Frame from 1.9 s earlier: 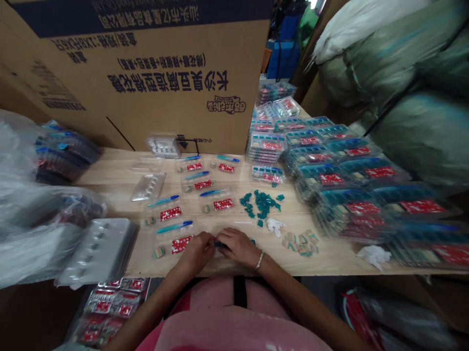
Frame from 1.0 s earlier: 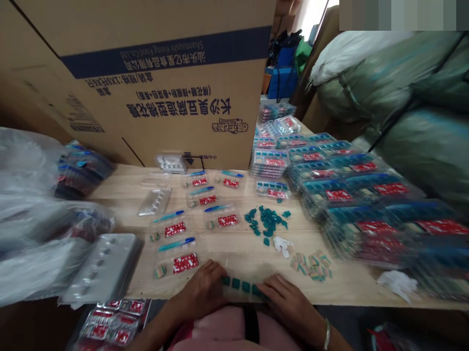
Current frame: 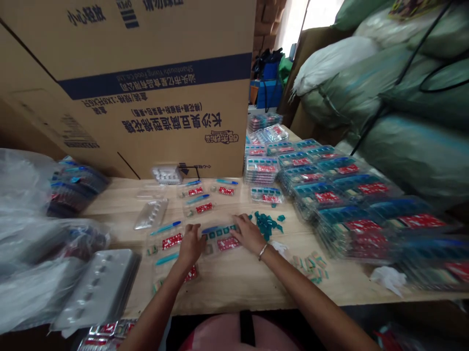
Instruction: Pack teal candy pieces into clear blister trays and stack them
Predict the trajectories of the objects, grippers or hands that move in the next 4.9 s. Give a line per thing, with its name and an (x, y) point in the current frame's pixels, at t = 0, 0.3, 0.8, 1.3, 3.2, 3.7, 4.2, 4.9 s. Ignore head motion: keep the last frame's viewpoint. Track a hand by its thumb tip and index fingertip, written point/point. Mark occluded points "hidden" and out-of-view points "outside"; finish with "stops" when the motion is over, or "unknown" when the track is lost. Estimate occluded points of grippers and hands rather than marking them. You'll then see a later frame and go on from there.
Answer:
clear blister tray with blue pen and red packet: (222, 241) (218, 241) (218, 234) (222, 239) (264, 193) stops
clear blister tray with blue pen and red packet: (224, 188) (224, 188) (224, 188) (224, 188) (218, 268) (224, 268) stops
clear blister lid with a row of pockets: (221, 233) (215, 235) (216, 227) (220, 232) (264, 189) stops
left hand: (202, 235)/(201, 226) (200, 236)/(204, 232) (198, 233)/(201, 229) (201, 240)/(205, 236) unknown
right hand: (233, 230)/(231, 217) (223, 249)/(218, 227) (214, 247)/(206, 239) (214, 250)/(206, 246) (235, 275)/(235, 272) (249, 222)/(246, 221) (251, 224)/(247, 224) (252, 222)/(249, 223)

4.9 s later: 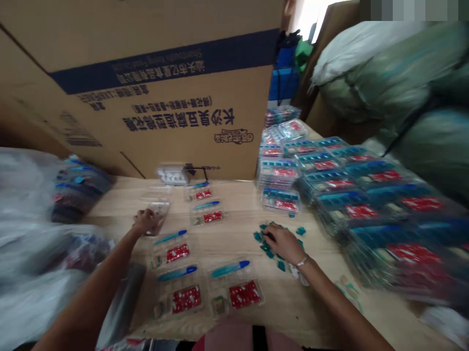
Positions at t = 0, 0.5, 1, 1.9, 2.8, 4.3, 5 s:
clear blister lid with a row of pockets: (154, 218) (154, 218) (153, 217) (155, 213) (234, 238) stops
teal candy piece: hidden hidden (264, 236) (265, 236) (252, 271) (243, 283) (243, 277)
right hand: (267, 236)/(265, 237) (265, 236)/(263, 239) (267, 240)/(264, 237) (267, 240)/(263, 238) (249, 279)/(255, 277) (242, 287)/(245, 283) (248, 280)/(247, 283)

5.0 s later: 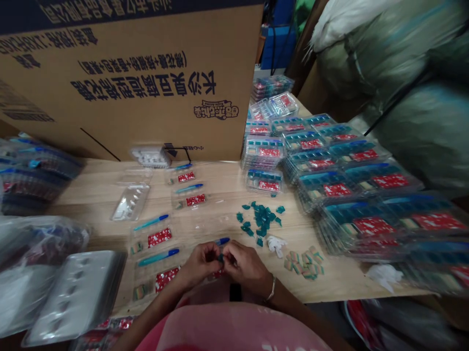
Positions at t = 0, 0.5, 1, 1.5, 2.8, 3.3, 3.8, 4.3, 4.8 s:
teal candy piece: (221, 258) (226, 249) (229, 213) (226, 214) (226, 220) stops
teal candy piece: hidden hidden hidden hidden (225, 259) (220, 235) (224, 219) stops
teal candy piece: hidden hidden hidden hidden hidden hidden hidden (266, 212) (234, 217)
left hand: (221, 266)/(219, 260) (228, 256)/(223, 243) (227, 217)/(227, 217) (223, 214)/(225, 215) (226, 255)/(224, 256) (222, 233)/(217, 241) (220, 220)/(223, 221) (223, 221)/(225, 219) (212, 227)/(215, 214)
right hand: (227, 259)/(225, 262) (230, 253)/(230, 249) (231, 218)/(227, 217) (231, 214)/(226, 213) (226, 260)/(228, 257) (224, 235)/(221, 234) (234, 213)/(230, 212) (263, 215)/(260, 214) (233, 221)/(232, 218)

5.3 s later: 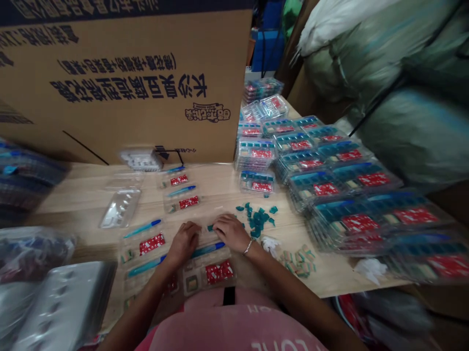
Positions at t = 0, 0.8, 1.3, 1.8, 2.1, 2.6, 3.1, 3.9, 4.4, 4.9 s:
teal candy piece: hidden (240, 208) (232, 239) (220, 274) (218, 282) (211, 293) (211, 260) (204, 255) (199, 235) (205, 231)
left hand: (194, 235)/(202, 232) (215, 229)/(218, 227) (231, 243)/(227, 240) (221, 276)/(217, 273) (220, 282)/(217, 280) (215, 291)/(212, 288) (214, 271)/(208, 265) (210, 258)/(206, 266) (198, 235)/(200, 236) (203, 235)/(208, 234)
right hand: (215, 231)/(212, 234) (244, 212)/(241, 211) (232, 243)/(232, 240) (220, 280)/(227, 274) (224, 284)/(223, 274) (215, 294)/(221, 287) (215, 261)/(221, 261) (211, 255)/(215, 252) (205, 239)/(203, 240) (240, 227)/(233, 230)

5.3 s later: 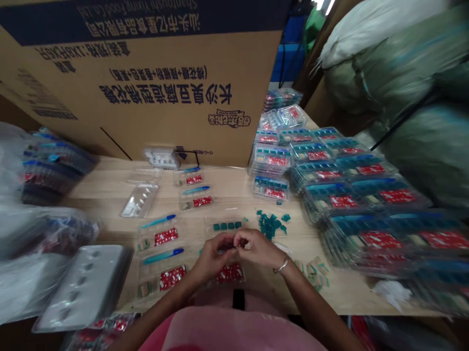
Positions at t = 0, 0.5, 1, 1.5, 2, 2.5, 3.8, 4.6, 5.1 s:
clear blister tray with blue pen and red packet: (222, 268) (222, 268) (222, 268) (222, 268) (222, 268) (222, 268) (217, 243) (221, 248) (221, 253)
clear blister lid with a row of pockets: (224, 225) (224, 225) (224, 225) (220, 228) (226, 225) (215, 254) (215, 236) (220, 238) (221, 243)
teal candy piece: (231, 225) (231, 225) (232, 226) (233, 226) (233, 227) (221, 254) (221, 231) (225, 237) (227, 241)
teal candy piece: (224, 226) (224, 226) (225, 227) (225, 227) (226, 227) (214, 255) (214, 234) (217, 239) (220, 243)
teal candy piece: (238, 224) (238, 224) (238, 224) (239, 225) (240, 226) (228, 252) hidden hidden (234, 240)
teal candy piece: (216, 227) (216, 227) (217, 227) (218, 228) (219, 228) (207, 257) (206, 238) (209, 243) (211, 246)
teal candy piece: (235, 246) (215, 251) (212, 240) (211, 228) (212, 228) hidden hidden hidden hidden
left hand: (234, 250)/(235, 243) (220, 259)/(218, 254) (210, 237)/(210, 241) (206, 231)/(209, 231) (210, 226)/(207, 212) (202, 258)/(205, 248) (206, 264)/(204, 228) (208, 266)/(213, 248) (210, 258)/(214, 245)
right hand: (242, 247)/(238, 247) (222, 251)/(218, 254) (211, 245)/(206, 239) (213, 227)/(210, 225) (233, 211)/(230, 213) (234, 249)/(227, 249) (230, 233)/(224, 229) (232, 268)/(220, 236) (242, 246)/(240, 242)

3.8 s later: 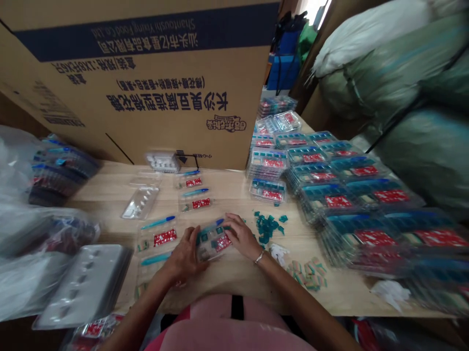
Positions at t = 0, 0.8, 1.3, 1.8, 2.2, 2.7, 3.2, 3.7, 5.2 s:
clear blister tray with blue pen and red packet: (215, 242) (219, 247) (219, 251) (219, 253) (220, 252) (220, 251) (222, 253) (220, 252) (262, 188)
clear blister lid with a row of pockets: (213, 234) (218, 237) (219, 241) (219, 244) (219, 243) (219, 242) (220, 244) (218, 243) (261, 182)
teal candy piece: (219, 230) (222, 235) (225, 239) hidden hidden hidden (226, 243) (225, 243) hidden
teal candy piece: (212, 233) (215, 238) (217, 241) hidden hidden hidden (218, 244) (218, 244) hidden
teal candy piece: (204, 237) (207, 241) (209, 244) hidden hidden hidden (211, 246) (210, 245) hidden
left hand: (205, 262)/(202, 227) (206, 265)/(211, 247) (208, 256)/(212, 244) (208, 256)/(211, 245) (209, 255)/(211, 243) (208, 255)/(211, 242) (211, 269)/(212, 250) (213, 273)/(218, 249) (196, 236)/(192, 216)
right hand: (228, 232)/(222, 228) (230, 266)/(218, 235) (239, 243)/(236, 239) (219, 257)/(221, 261) (222, 252)/(220, 250) (220, 253)/(217, 251) (240, 266)/(234, 263) (230, 268)/(225, 246) (258, 203)/(262, 181)

